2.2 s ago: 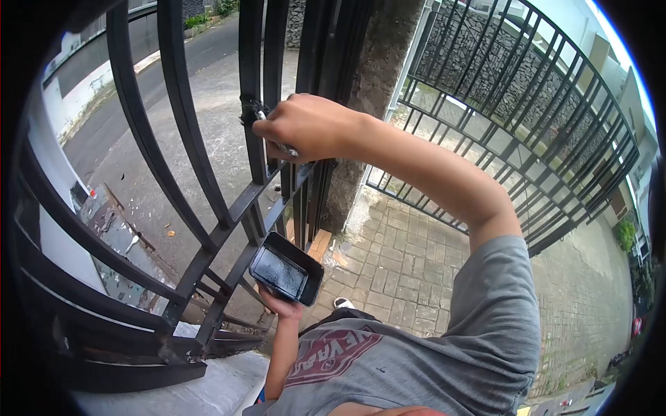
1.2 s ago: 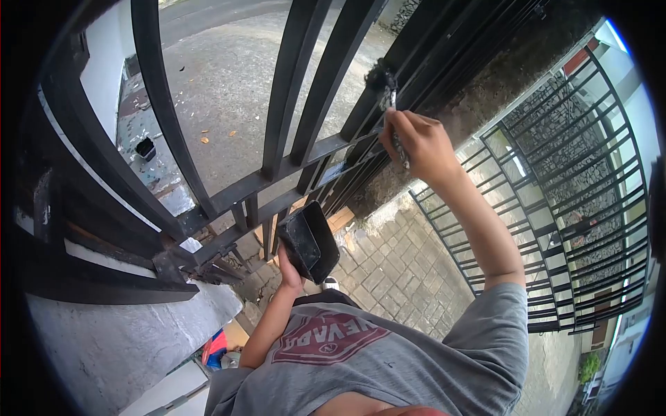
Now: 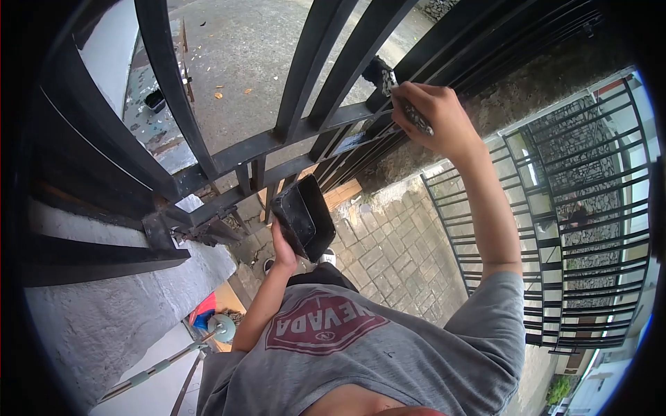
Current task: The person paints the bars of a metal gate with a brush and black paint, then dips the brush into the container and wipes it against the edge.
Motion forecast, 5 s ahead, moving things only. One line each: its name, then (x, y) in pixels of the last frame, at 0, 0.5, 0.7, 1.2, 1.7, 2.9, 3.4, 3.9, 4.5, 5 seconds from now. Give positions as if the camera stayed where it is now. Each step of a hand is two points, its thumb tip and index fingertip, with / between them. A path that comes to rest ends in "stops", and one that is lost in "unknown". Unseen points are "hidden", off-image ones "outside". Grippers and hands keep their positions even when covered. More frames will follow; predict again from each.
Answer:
paintbrush with black bristles: (391, 86) (393, 111) (422, 89) (451, 71) (456, 60) (444, 72) (490, 45) (487, 34) outside (527, 21)
black plastic paint container: (304, 218) (307, 216) (307, 214) (315, 215) (325, 214) (316, 208) (316, 206) (318, 206) stops
left hand: (272, 215)/(292, 203) (273, 213)/(294, 201) (274, 210)/(293, 199) (282, 209)/(303, 198) (294, 206)/(313, 195) (282, 202)/(305, 191) (283, 197)/(304, 187) unknown
right hand: (402, 110)/(402, 103) (395, 134)/(403, 129) (420, 119)/(424, 119) (457, 110)/(454, 92) (443, 94)/(453, 89) (448, 96)/(459, 107) (490, 71)/(502, 83) (489, 58)/(514, 72) (550, 5)/(571, 29) (531, 29)/(552, 46)

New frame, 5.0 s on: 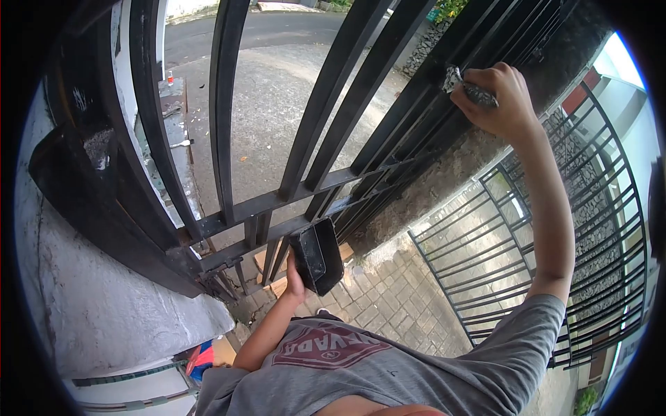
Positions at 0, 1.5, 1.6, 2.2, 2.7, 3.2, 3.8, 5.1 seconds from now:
paintbrush with black bristles: (455, 81) (451, 89) (484, 59) (481, 33) (453, 46) (491, 12) outside hidden
right hand: (457, 87)/(476, 94) (447, 109)/(467, 112) (481, 65)/(494, 71) (469, 35)/(482, 38) (457, 53)/(462, 44) (498, 11)/(507, 5) outside unknown

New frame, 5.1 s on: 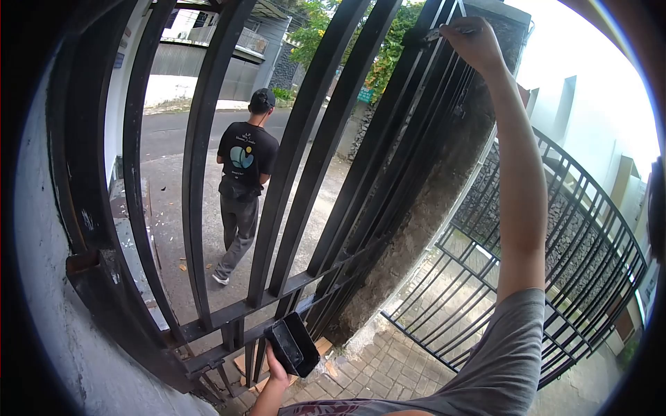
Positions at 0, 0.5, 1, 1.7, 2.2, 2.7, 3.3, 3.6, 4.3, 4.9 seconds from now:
paintbrush with black bristles: (435, 34) (444, 17) (442, 8) (454, 16) (445, 2) outside outside (443, 0) (411, 70) (363, 180)
black plastic paint container: (292, 345) (299, 345) (302, 342) (306, 346) hidden hidden hidden (311, 322) (293, 340) (304, 350)
left hand: (264, 341)/(282, 333) (271, 339)/(287, 331) (275, 335)/(293, 329) (280, 340)/(298, 335) unknown
right hand: (438, 31)/(447, 28) (438, 19)/(446, 14) (439, 10)/(452, 14) outside/(455, 7) outside outside outside outside (416, 58)/(424, 68) (362, 185)/(356, 176)

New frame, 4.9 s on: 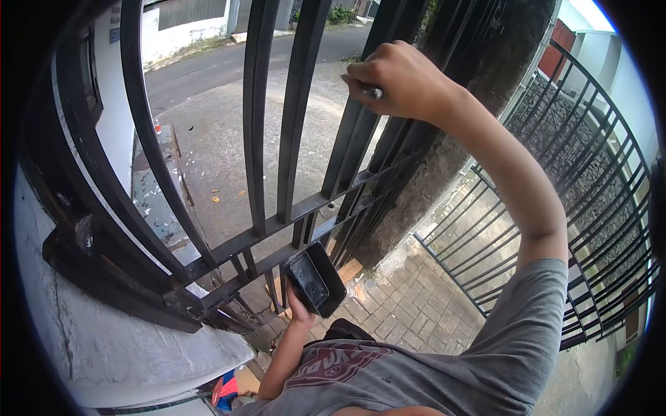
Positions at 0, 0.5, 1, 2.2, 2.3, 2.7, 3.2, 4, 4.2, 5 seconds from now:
paintbrush with black bristles: (364, 85) (356, 167) (422, 275) (540, 372) (539, 379) (551, 399) outside hidden hidden hidden
black plastic paint container: (315, 281) (331, 276) (376, 288) (531, 359) (532, 364) (545, 392) outside hidden hidden hidden
left hand: (284, 277)/(303, 265) (304, 278)/(319, 266) (356, 283)/(372, 277) (535, 343)/(533, 356) (537, 349)/(534, 362) (552, 380)/(544, 393) outside unknown
right hand: (363, 91)/(354, 80) (359, 190)/(361, 184) (435, 264)/(424, 273) (540, 381)/(539, 379) (539, 386)/(538, 385) (550, 404)/(549, 404) outside unknown

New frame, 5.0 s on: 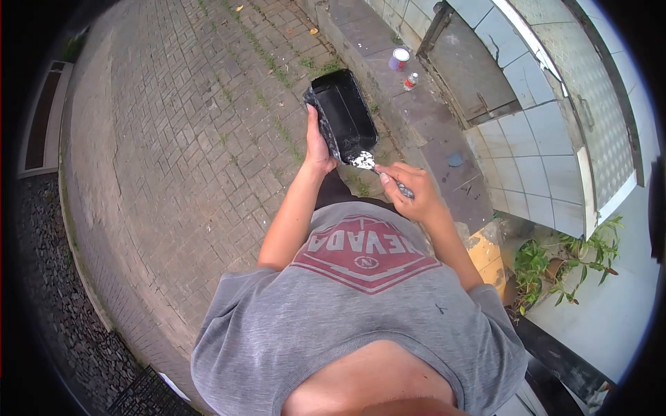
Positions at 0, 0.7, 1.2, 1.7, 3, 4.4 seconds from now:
paintbrush with black bristles: (364, 161) (380, 38) (444, 22) (469, 27) outside outside
black plastic paint container: (341, 115) (384, 17) outside (472, 12) outside outside
left hand: (307, 105)/(343, 100) outside/(394, 9) outside outside/(479, 11) outside outside
right hand: (386, 177)/(379, 169) (391, 53)/(389, 48) (451, 40)/(449, 33) (466, 43)/(469, 35) (445, 1)/outside (448, 5)/outside

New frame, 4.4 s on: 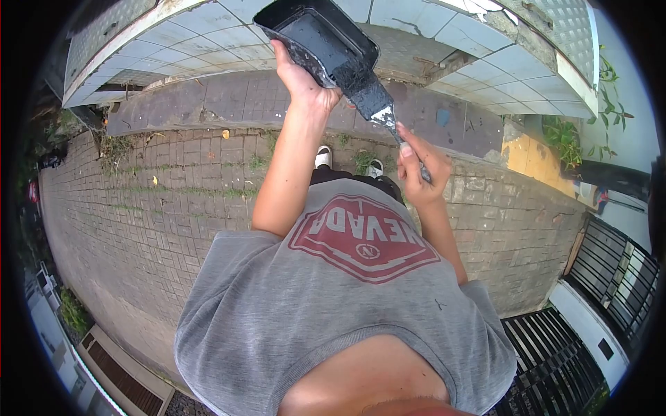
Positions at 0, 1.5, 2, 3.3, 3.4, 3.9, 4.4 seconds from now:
paintbrush with black bristles: (385, 116) (420, 130) (432, 99) (418, 86) (398, 88) (371, 100) (373, 101)
black plastic paint container: (317, 42) (294, 33) (337, 52) (330, 64) (326, 65) (301, 62) (307, 63)
left hand: (270, 44)/(315, 18) (230, 40)/(282, 8) (301, 34)/(357, 40) (278, 69)/(334, 46) (276, 75)/(326, 45) (258, 75)/(306, 39) (272, 76)/(316, 40)
right hand: (408, 146)/(398, 126) (435, 165)/(440, 145) (472, 117)/(460, 108) (449, 119)/(440, 104) (433, 117)/(425, 100) (398, 127)/(391, 118) (400, 130)/(390, 120)

